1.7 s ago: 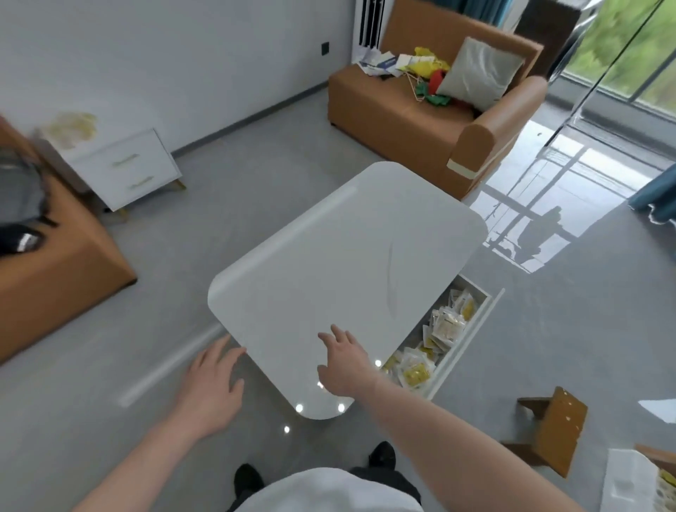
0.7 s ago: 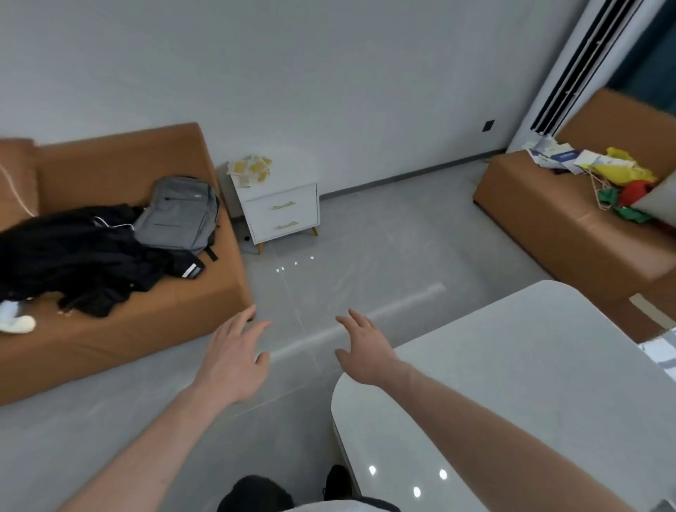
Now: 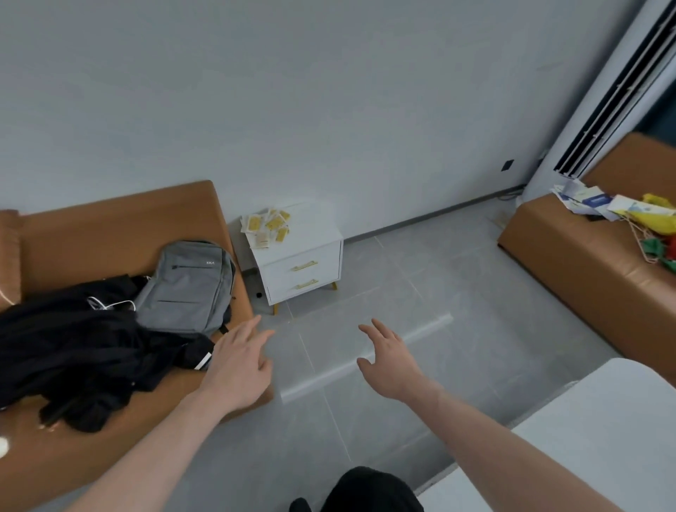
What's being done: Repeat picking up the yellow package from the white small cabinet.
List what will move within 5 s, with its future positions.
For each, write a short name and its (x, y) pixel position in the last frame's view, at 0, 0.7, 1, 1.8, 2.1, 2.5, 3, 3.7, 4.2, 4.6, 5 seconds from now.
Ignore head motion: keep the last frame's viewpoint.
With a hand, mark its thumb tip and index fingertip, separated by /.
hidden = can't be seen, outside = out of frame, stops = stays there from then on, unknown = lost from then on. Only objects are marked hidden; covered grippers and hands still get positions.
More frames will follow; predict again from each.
bunch of beige-backed packets: (261, 240) (261, 240) (261, 240) (261, 240) (261, 240) (270, 242) (267, 239) (271, 248) (255, 225) (253, 222) (257, 196)
bunch of yellow packets: (281, 234) (281, 234) (281, 234) (281, 234) (281, 234) (281, 234) (286, 232) (284, 241) (279, 240) (288, 235) (306, 204)
left hand: (267, 357)/(273, 328) (268, 241)/(270, 225) (262, 222)/(260, 210) (255, 219)/(254, 214) (271, 233)/(256, 225) (269, 248)/(269, 235) (270, 239)/(260, 231) (269, 245)/(269, 244) (257, 223)/(252, 222) (255, 220)/(253, 219) (261, 192)/(258, 188)
right hand: (361, 357)/(363, 324) (337, 236)/(338, 219) (320, 211)/(319, 198) (285, 204)/(287, 199) (279, 214)/(285, 208) (280, 221)/(282, 221) (289, 223)/(288, 222) (280, 235)/(286, 239) (275, 232)/(284, 233) (285, 227)/(287, 228) (305, 195)/(304, 195)

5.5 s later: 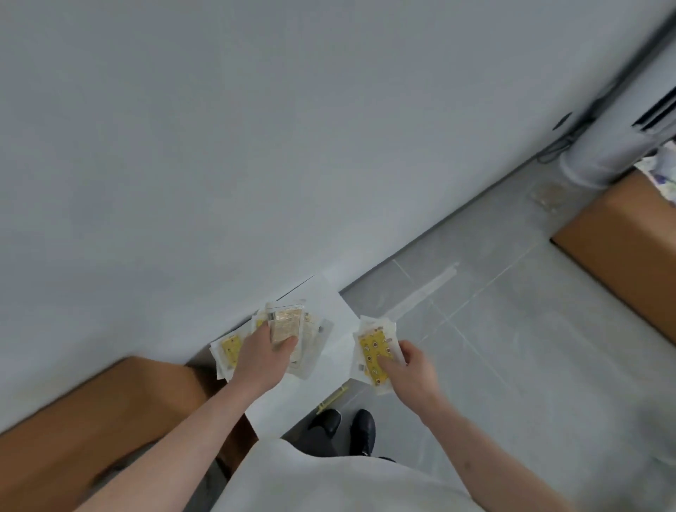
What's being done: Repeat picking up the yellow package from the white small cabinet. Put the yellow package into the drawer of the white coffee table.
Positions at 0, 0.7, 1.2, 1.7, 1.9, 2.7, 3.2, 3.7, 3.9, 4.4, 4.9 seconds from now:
bunch of beige-backed packets: (289, 329) (380, 364) outside outside outside hidden hidden hidden hidden hidden hidden
bunch of yellow packets: (375, 354) (441, 441) outside outside outside hidden hidden hidden hidden hidden hidden
left hand: (292, 336)/(292, 325) (376, 371)/(381, 355) outside outside outside unknown
right hand: (381, 358)/(380, 352) (446, 453)/(449, 447) outside outside outside unknown

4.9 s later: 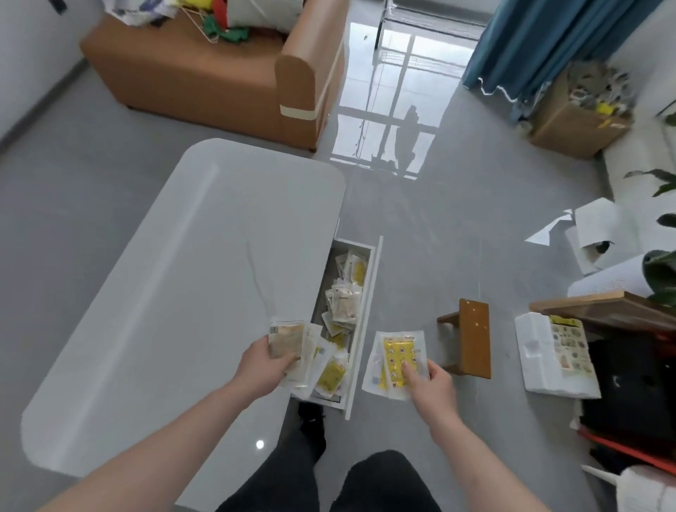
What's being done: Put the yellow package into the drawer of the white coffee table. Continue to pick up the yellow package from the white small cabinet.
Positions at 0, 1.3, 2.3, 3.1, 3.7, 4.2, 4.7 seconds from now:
bunch of beige-backed packets: (294, 348) (313, 364) (304, 339) (325, 328) (361, 364) (333, 376) (329, 370)
bunch of yellow packets: (398, 362) (368, 325) (366, 273) (332, 269) stops
left hand: (296, 354)/(290, 343) (319, 352)/(314, 347) (313, 323)/(310, 317) (336, 315)/(332, 310) (315, 326)/(314, 316) (301, 348)/(302, 338) (287, 366)/(287, 346)
right hand: (403, 361)/(403, 360) (371, 313)/(370, 316) (371, 270)/(369, 268) (372, 323)/(368, 321) (367, 345)/(363, 343) (342, 374)/(347, 357) (354, 366)/(359, 335)

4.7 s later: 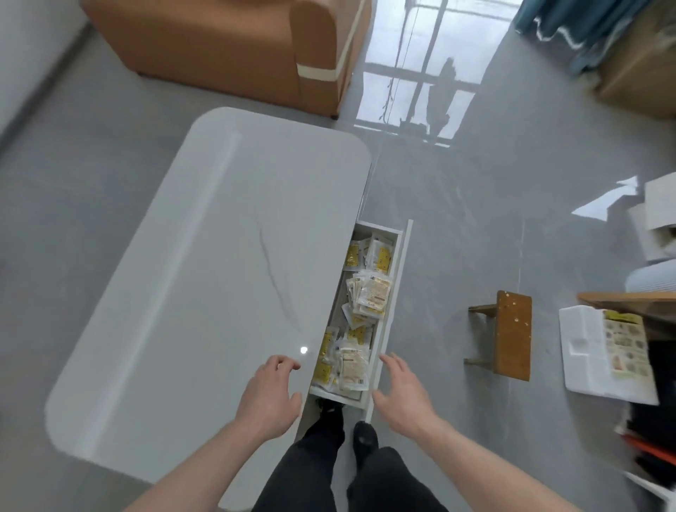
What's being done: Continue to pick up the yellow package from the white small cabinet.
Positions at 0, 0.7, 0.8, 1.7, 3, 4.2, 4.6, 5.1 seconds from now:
left hand: (297, 388)/(298, 363) outside outside outside outside outside outside outside
right hand: (376, 390)/(383, 351) outside/(351, 456) outside/(316, 469) outside outside outside outside outside

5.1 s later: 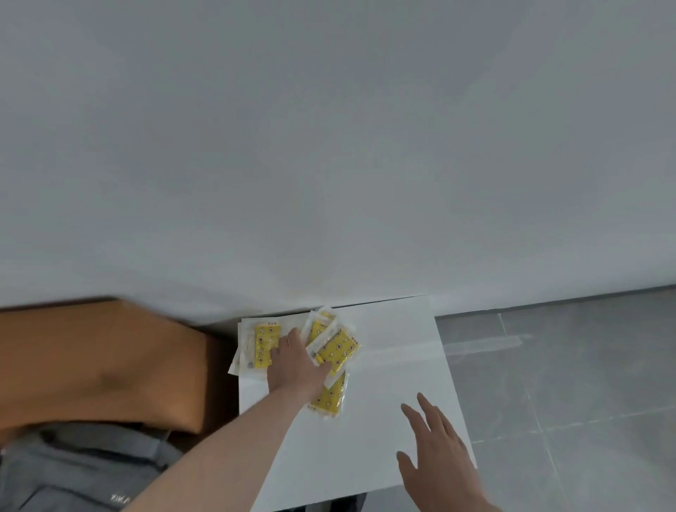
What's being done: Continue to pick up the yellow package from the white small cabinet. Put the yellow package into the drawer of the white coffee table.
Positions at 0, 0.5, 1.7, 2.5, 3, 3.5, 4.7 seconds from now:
bunch of yellow packets: (337, 349) (352, 351) (255, 425) (240, 441) (237, 442) (236, 440) (258, 450)
bunch of yellow packets: (318, 329) (318, 329) (330, 340) (328, 362) (316, 364) (320, 362) (364, 437)
left hand: (331, 360)/(300, 333) (327, 364)/(324, 365) (232, 407)/(240, 412) (212, 422)/(223, 429) (208, 424)/(218, 430) (210, 423)/(219, 429) (232, 423)/(236, 438)
right hand: (398, 443)/(404, 394) (391, 422)/(396, 388) (344, 352)/(355, 345) (324, 368)/(339, 358) (310, 370)/(336, 358) (314, 364)/(324, 361) (360, 442)/(366, 445)

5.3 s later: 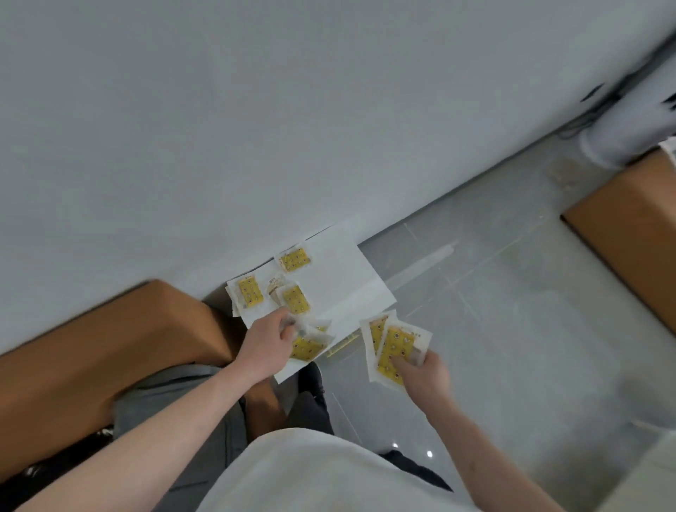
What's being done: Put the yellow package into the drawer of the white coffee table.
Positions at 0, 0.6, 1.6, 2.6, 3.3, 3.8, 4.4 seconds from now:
bunch of yellow packets: (308, 344) (517, 463) outside hidden hidden outside outside
bunch of yellow packets: (394, 348) outside outside hidden hidden hidden outside
left hand: (291, 325)/(298, 326) (511, 426)/(512, 436) outside outside unknown
right hand: (395, 361)/(396, 360) outside outside unknown

